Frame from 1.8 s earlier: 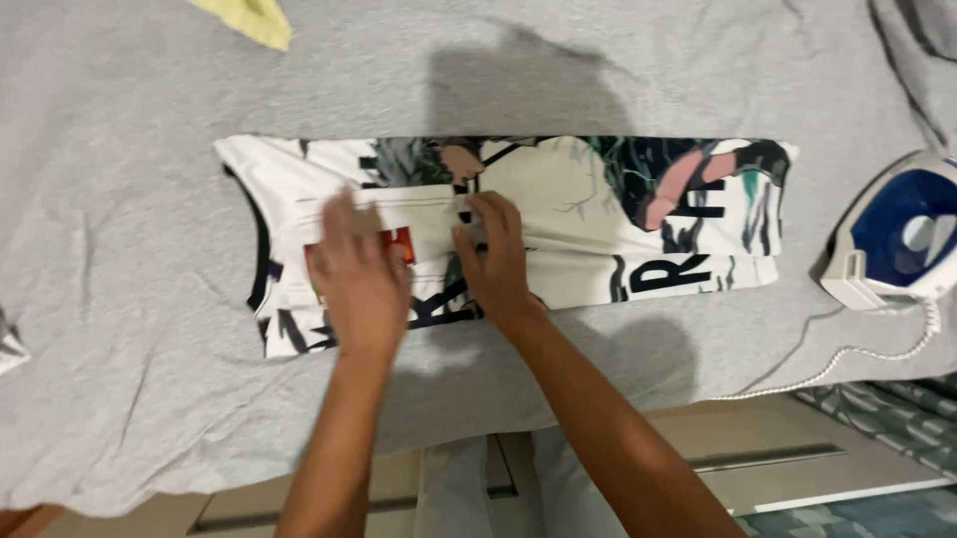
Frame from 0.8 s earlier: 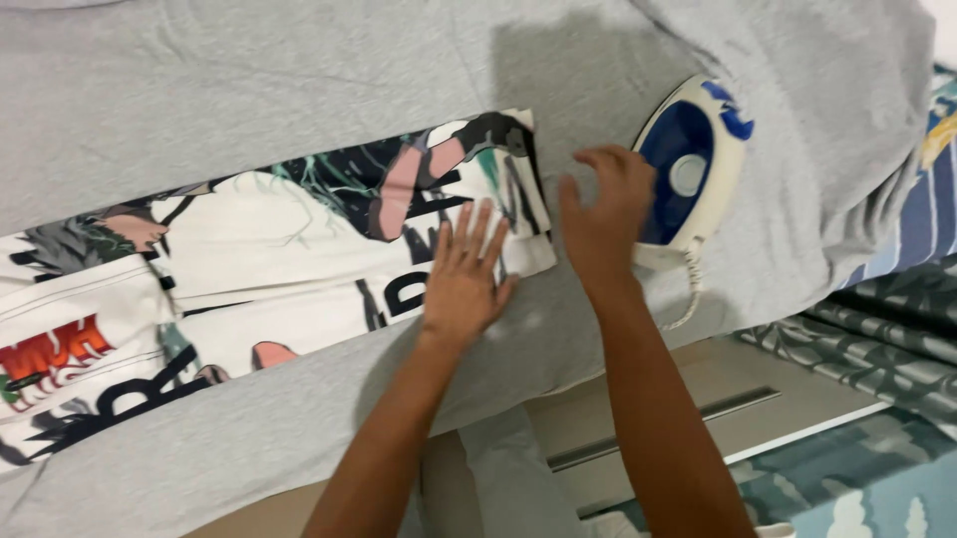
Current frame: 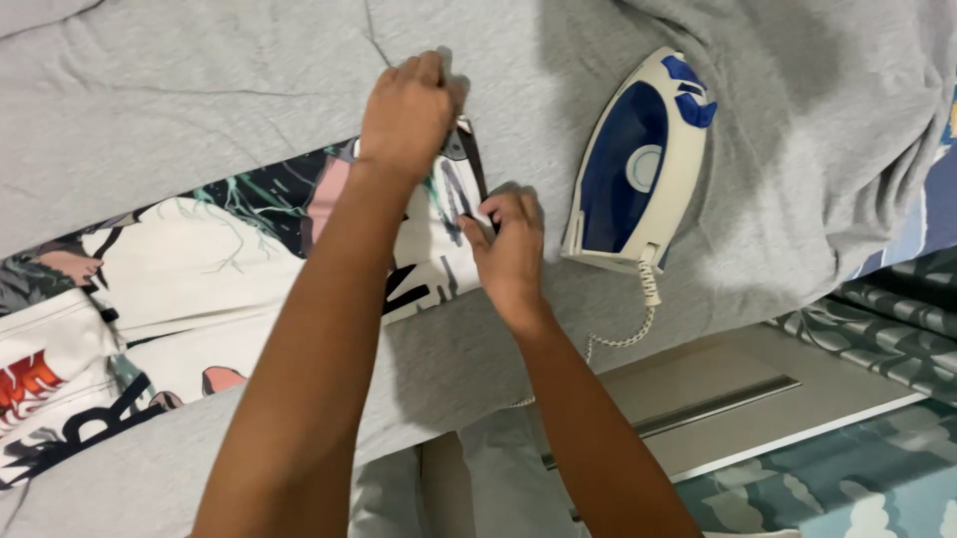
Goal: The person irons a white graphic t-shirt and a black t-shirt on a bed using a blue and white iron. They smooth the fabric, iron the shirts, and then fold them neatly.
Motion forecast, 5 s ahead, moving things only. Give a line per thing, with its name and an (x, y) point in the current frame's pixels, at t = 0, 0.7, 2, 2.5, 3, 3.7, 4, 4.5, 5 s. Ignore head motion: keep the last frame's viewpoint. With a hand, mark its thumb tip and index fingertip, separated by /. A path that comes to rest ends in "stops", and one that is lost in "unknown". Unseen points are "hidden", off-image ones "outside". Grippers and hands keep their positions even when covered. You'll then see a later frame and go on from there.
blue and white iron: (640, 164) (640, 164) (473, 254) (165, 317) (479, 208) (240, 284) (449, 209) (650, 161) (632, 201)
left hand: (446, 101)/(453, 89) (437, 117)/(438, 119) (63, 342)/(36, 302) (143, 343)/(117, 298) (141, 341)/(119, 297) (146, 339)/(127, 296) (161, 337)/(140, 295) (169, 335)/(149, 292) (448, 201)/(420, 144)
right hand: (462, 221)/(488, 209) (474, 217)/(490, 222) (503, 272)/(496, 279) (135, 352)/(177, 316) (495, 195)/(495, 213) (221, 307)/(260, 288) (456, 206)/(461, 219) (681, 143)/(670, 168) (509, 266)/(543, 242)

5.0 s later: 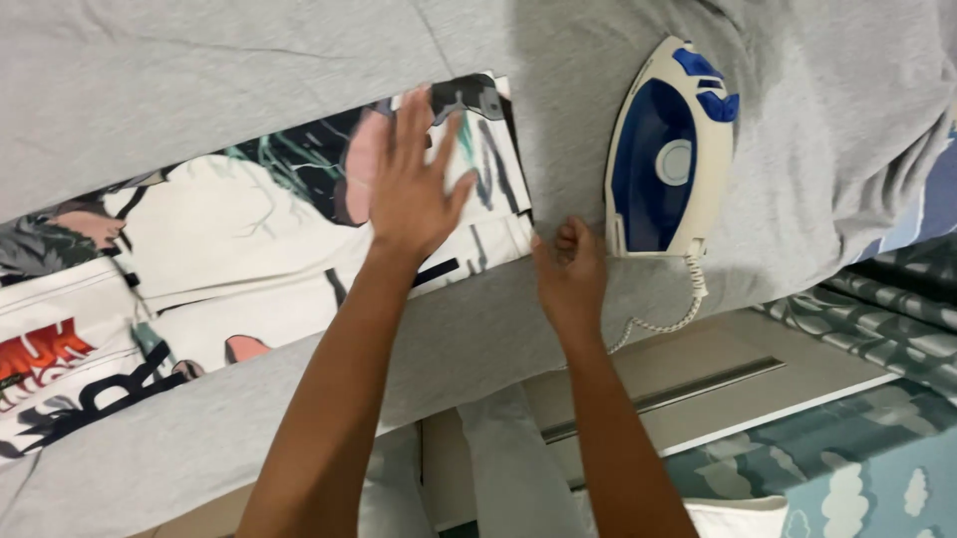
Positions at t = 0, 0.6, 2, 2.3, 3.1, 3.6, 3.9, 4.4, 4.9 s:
white graphic t-shirt: (224, 262) (213, 273) (181, 261) (164, 269) (98, 291) (83, 308) (60, 326) (51, 333) (151, 330)
left hand: (472, 170)/(444, 108) (443, 122)/(454, 88) (252, 251)/(191, 176) (188, 230)/(133, 164) (74, 312)/(45, 252) outside (38, 358)/(57, 342) outside (66, 380)/(87, 349)
right hand: (534, 239)/(568, 215) (453, 183)/(454, 182) (341, 235)/(330, 225) (383, 214)/(409, 172) (162, 300)/(157, 262) (143, 289)/(178, 250) (47, 328)/(74, 292) (69, 485)/(6, 486) (260, 313)/(275, 302)

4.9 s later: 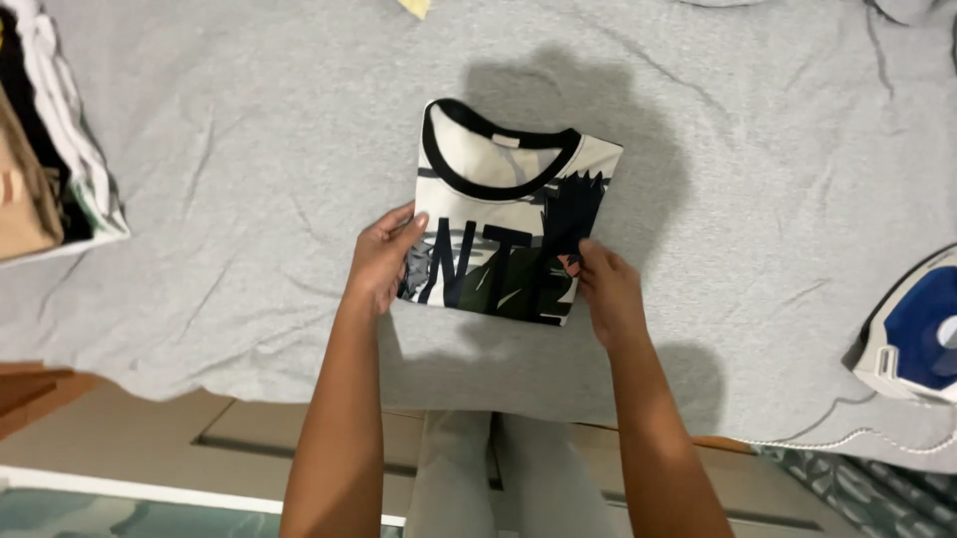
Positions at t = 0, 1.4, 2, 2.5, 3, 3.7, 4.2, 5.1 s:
black printed t-shirt: hidden hidden hidden hidden hidden outside outside (610, 187)
black and white striped garment: hidden hidden hidden hidden hidden hidden outside (732, 68)
left hand: (425, 221)/(422, 206) (8, 275)/outside outside (188, 234)/(145, 181) (518, 189)/(513, 129) (872, 60)/(878, 18) outside (564, 209)/(561, 219)
right hand: (590, 246)/(584, 245) (221, 202)/(213, 121) (121, 178)/(114, 101) (306, 235)/(304, 199) (653, 210)/(688, 181) (799, 161)/(846, 134) (791, 167)/(831, 143) (620, 250)/(634, 232)

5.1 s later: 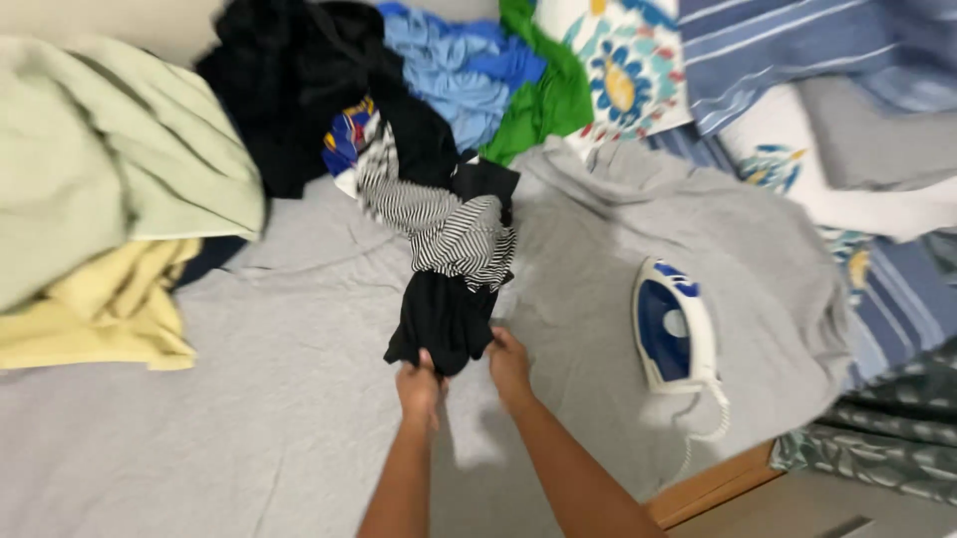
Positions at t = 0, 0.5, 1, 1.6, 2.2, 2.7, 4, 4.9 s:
black printed t-shirt: (443, 317) (335, 166) (409, 317) (370, 354) (381, 378) (387, 392) (242, 283) (368, 258)
black and white striped garment: (446, 224) (436, 202) (419, 166) (419, 166) (421, 156) (452, 68) hidden hidden
left hand: (427, 348)/(435, 355) (129, 37)/outside (310, 261)/(251, 150) (396, 287)/(361, 276) (411, 298)/(377, 288) (411, 330)/(379, 315) outside (27, 187)/outside
right hand: (485, 344)/(484, 328) (751, 29)/outside (551, 104)/(550, 143) (465, 288)/(464, 262) (430, 223)/(427, 164) (487, 42)/(480, 50) (448, 233)/(434, 209) (613, 111)/(603, 80)

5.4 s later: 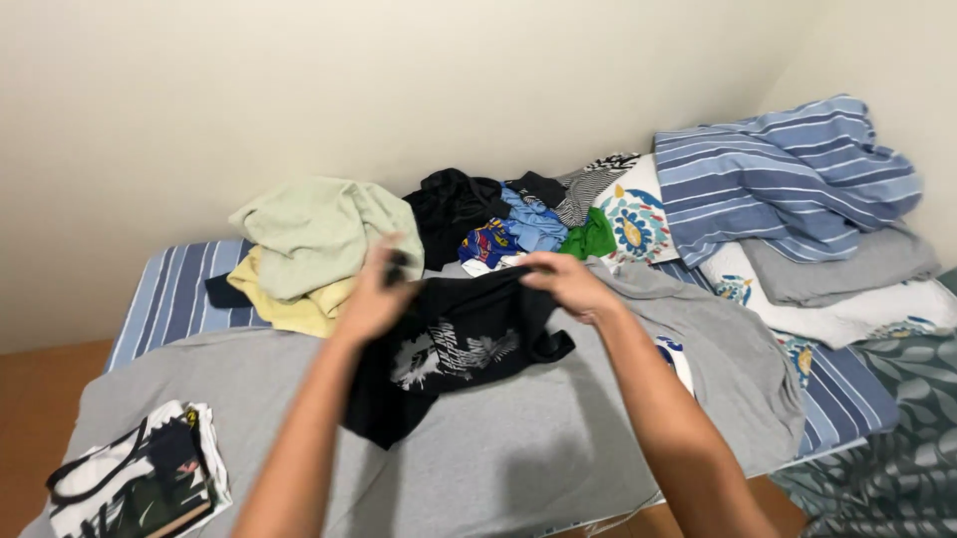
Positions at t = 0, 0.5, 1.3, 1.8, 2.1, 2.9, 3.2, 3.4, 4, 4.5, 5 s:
black printed t-shirt: (456, 341) (448, 377) (459, 350) (459, 358) (460, 380) (399, 212) (439, 343) (453, 395) (453, 420) stops
left hand: (406, 282)/(401, 242) (459, 308)/(453, 304) (295, 288)/(295, 297) (272, 298)/(289, 314) (292, 310)/(285, 345) (180, 247)/(191, 244) (309, 507)/(302, 504) outside outside outside outside
right hand: (528, 282)/(518, 269) (503, 313)/(499, 324) (608, 256)/(602, 243) (620, 275)/(605, 277) (600, 268)/(598, 270) (649, 169)/(637, 168) (611, 341)/(612, 339) (622, 408)/(627, 411) outside outside outside

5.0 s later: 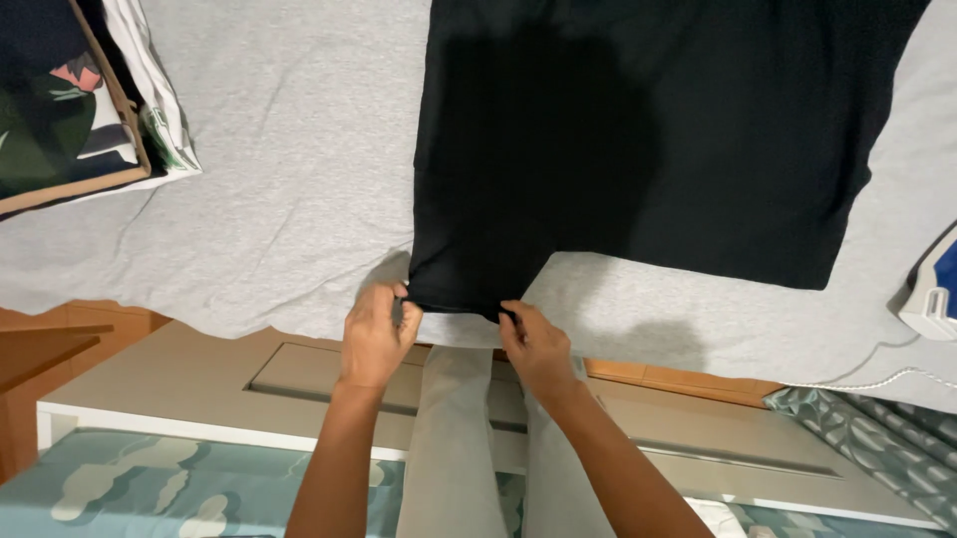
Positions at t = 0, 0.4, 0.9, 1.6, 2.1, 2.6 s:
black printed t-shirt: (636, 134) (623, 134) (629, 146) (610, 113) (620, 87) (608, 87)
left hand: (407, 299)/(397, 291) (402, 304)/(402, 281) (405, 308)/(398, 286) (552, 222)/(552, 233) (537, 209)/(535, 204) (676, 215)/(666, 218)
right hand: (503, 317)/(508, 305) (502, 321)/(506, 305) (527, 313)/(536, 295) (787, 244)/(781, 242) (826, 219)/(793, 218) (830, 100)/(811, 99)

